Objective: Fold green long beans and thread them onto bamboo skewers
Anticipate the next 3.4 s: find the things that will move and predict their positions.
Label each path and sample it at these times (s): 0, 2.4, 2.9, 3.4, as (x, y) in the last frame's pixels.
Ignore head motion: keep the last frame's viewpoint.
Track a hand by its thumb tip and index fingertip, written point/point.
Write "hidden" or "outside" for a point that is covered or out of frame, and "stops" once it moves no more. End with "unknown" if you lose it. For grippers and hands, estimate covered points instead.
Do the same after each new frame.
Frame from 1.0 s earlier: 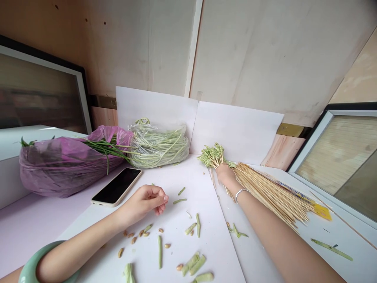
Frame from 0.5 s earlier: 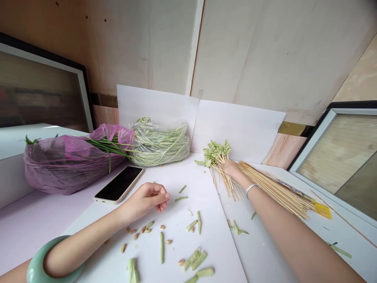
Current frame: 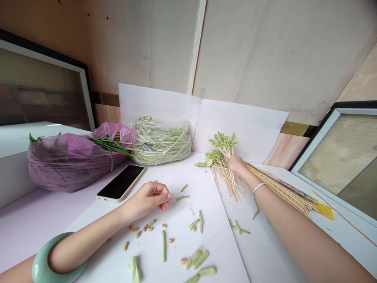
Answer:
left hand: (176, 196)/(167, 204) (177, 203)/(168, 211) stops
right hand: (222, 156)/(224, 154) (225, 152)/(226, 152) (228, 155)/(229, 156) (240, 151)/(241, 150)

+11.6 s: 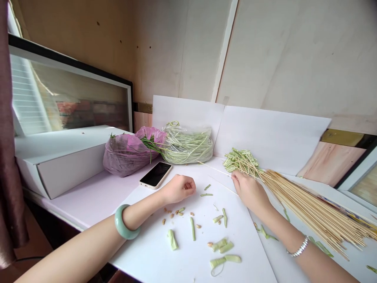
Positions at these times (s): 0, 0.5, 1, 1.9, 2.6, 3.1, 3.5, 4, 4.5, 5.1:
single bamboo skewer: (272, 198) (267, 190) (261, 181) (263, 227) (261, 233) (261, 237) (264, 229) (263, 231) (263, 233) (266, 225)
straight green bean piece: (193, 228) (194, 227) (201, 205) (204, 202) (203, 207) (203, 210) (206, 200) (205, 203) (205, 204) (213, 203)
left hand: (194, 192)/(196, 195) (198, 234)/(199, 236) (205, 207)/(205, 208) (209, 206)/(207, 200) (208, 208)/(206, 202) (209, 212)/(208, 205) (209, 204)/(206, 198) (210, 207)/(207, 205) (210, 209)/(207, 207) (197, 223)/(190, 214)
right hand: (229, 179)/(231, 180) (238, 182)/(233, 177) (256, 176)/(252, 184) (222, 209)/(218, 211) (221, 214)/(220, 216) (218, 216)/(218, 221) (220, 207)/(222, 210) (220, 209)/(226, 215) (219, 209)/(226, 216) (220, 205)/(230, 211)

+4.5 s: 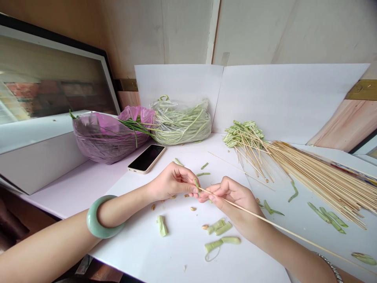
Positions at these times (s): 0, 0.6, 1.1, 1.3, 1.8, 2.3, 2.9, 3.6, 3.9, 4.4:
single bamboo skewer: (270, 222) (274, 209) (262, 209) (264, 209) (261, 216) (261, 218) (264, 211) (268, 220) (259, 199) (265, 200)
straight green bean piece: (197, 186) (207, 185) (204, 184) (209, 182) (203, 183) (202, 187) (201, 191) (206, 194) (203, 186) (202, 193)
thick folded green bean piece: (162, 226) (162, 226) (170, 224) (197, 183) (199, 178) (200, 183) (200, 187) (204, 191) (201, 179) (200, 186)
left hand: (202, 193)/(198, 191) (186, 210)/(179, 200) (164, 228)/(168, 221) (193, 190)/(192, 186) (203, 183)/(201, 181) (203, 191)/(198, 184) (204, 196)/(199, 190) (206, 203)/(204, 195) (205, 188)/(200, 184) (206, 197)/(200, 190)
right hand: (211, 194)/(221, 200) (214, 187)/(227, 194) (214, 187)/(225, 195) (219, 185)/(229, 194) (215, 189)/(223, 198) (213, 191)/(224, 202) (210, 194)/(220, 202) (206, 197)/(215, 206) (214, 188)/(220, 191) (214, 189)/(223, 201)

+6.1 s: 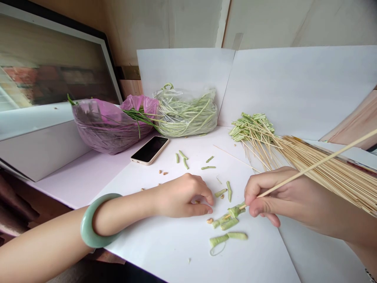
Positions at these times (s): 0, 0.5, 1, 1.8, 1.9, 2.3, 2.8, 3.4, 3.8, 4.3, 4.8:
single bamboo skewer: (293, 178) (293, 185) (295, 189) (300, 172) (299, 171) (296, 173) (299, 172) (302, 156) (304, 173) (301, 176) (301, 177)
straight green bean piece: (239, 210) (239, 213) (237, 214) (248, 209) (247, 210) (244, 211) (245, 213) (242, 214) (246, 214) (237, 228) (235, 229)
thick folded green bean piece: (233, 213) (234, 216) (233, 218) (245, 216) (243, 217) (241, 217) (241, 218) (239, 219) (242, 220) (233, 232) (231, 232)
pale folded green bean piece: (221, 221) (221, 221) (223, 222) (235, 220) (235, 220) (233, 221) (233, 222) (234, 224) (233, 226) (228, 236) (227, 236)
short green bean piece: (230, 224) (230, 224) (230, 224) (230, 227) (230, 227) (228, 226) (229, 226) (231, 227) (227, 231) (224, 238) (223, 238)
left hand: (212, 213)/(214, 214) (215, 225)/(220, 221) (216, 231)/(223, 231) (214, 226)/(221, 222) (214, 227)/(220, 222) (214, 229)/(221, 225) (215, 228)/(221, 226) (215, 228)/(222, 226) (215, 229)/(221, 227) (217, 228)/(225, 227) (216, 228)/(224, 225)
right hand: (243, 202)/(257, 217) (244, 206)/(265, 224) (242, 212)/(260, 229) (246, 199)/(268, 216) (245, 200)/(266, 217) (243, 202)/(266, 218) (242, 206)/(268, 220) (238, 208)/(264, 220) (245, 201)/(265, 218) (233, 221)/(259, 235) (231, 224)/(261, 241)

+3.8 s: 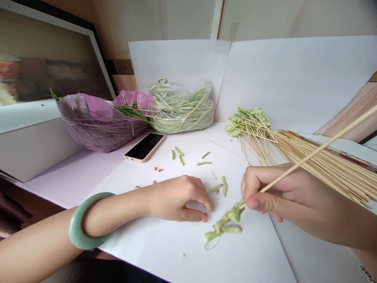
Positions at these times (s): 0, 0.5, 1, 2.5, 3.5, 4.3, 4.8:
single bamboo skewer: (296, 165) (294, 169) (294, 170) (292, 206) (293, 134) (284, 131) (284, 128)
straight green bean piece: (239, 209) (229, 223) (227, 224) hidden (245, 171) (238, 172) (238, 172)
thick folded green bean piece: (234, 215) (225, 227) (223, 227) (219, 233) (243, 175) (236, 175) (235, 175)
pale folded green bean piece: (224, 221) (219, 232) (217, 232) hidden (234, 182) (228, 183) (228, 183)
short green bean piece: (219, 226) (215, 235) (214, 235) hidden (231, 184) (225, 184) (225, 184)
green bean piece with frayed end: (212, 235) (212, 235) (212, 235) (212, 235) (225, 186) stops
right hand: (237, 196)/(257, 212) (225, 216)/(251, 229) (223, 219)/(253, 235) (223, 227)/(250, 242) (244, 158)/(261, 176) (239, 156)/(254, 176) unknown

